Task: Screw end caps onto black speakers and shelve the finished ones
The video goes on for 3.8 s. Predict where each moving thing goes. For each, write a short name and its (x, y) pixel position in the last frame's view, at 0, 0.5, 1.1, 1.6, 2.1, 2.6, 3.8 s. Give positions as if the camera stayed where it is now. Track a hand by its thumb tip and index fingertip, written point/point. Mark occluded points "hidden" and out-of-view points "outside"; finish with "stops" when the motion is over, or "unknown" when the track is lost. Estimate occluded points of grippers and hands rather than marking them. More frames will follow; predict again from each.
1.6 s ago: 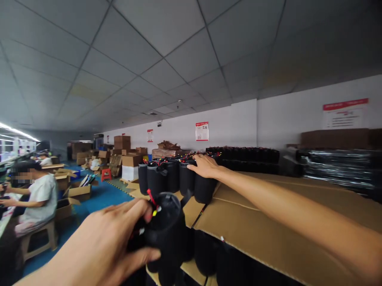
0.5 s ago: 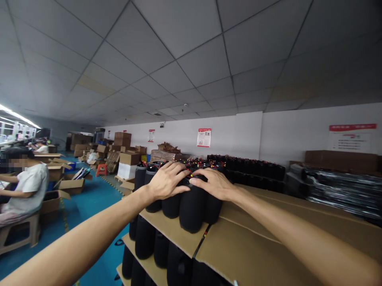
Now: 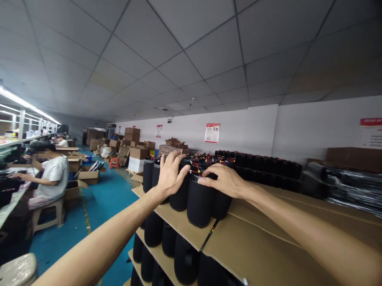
pair of black cylindrical speakers: (221, 203) (221, 203) (223, 196) (225, 195) (220, 193) (220, 196) (219, 197)
left hand: (188, 165)/(187, 157) (190, 163)/(185, 170) (208, 190)/(204, 174) (206, 188)/(201, 174) (203, 184)/(196, 181) (206, 190)/(203, 169) (206, 190)/(202, 179)
right hand: (198, 181)/(201, 178) (199, 184)/(202, 178) (210, 169)/(209, 164) (215, 179)/(219, 158) (208, 163)/(213, 163) (222, 159)/(219, 158) (212, 161)/(207, 168)

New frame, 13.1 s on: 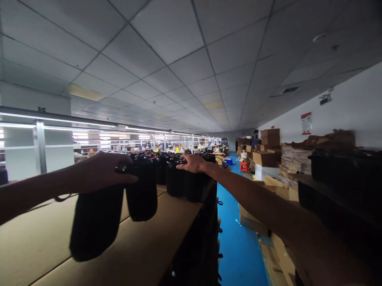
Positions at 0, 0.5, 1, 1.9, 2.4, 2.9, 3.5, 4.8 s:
pair of black cylindrical speakers: (116, 207) (163, 194) (167, 196) (177, 199) (171, 199) (176, 195) (181, 192) (181, 189)
pair of black cylindrical speakers: (185, 182) (195, 182) (196, 184) (197, 188) (195, 190) (197, 183) (204, 186) (203, 185)
left hand: (141, 176)/(135, 169) (175, 176)/(170, 168) (185, 174)/(174, 171) (180, 175)/(162, 155) (162, 187)/(161, 181) unknown

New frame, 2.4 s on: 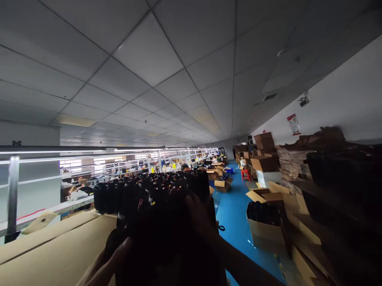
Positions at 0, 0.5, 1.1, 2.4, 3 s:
pair of black cylindrical speakers: (146, 246) (154, 239) (163, 231) stops
pair of black cylindrical speakers: (183, 222) (186, 211) (195, 214) stops
right hand: (187, 196)/(185, 190) (179, 185)/(178, 181) stops

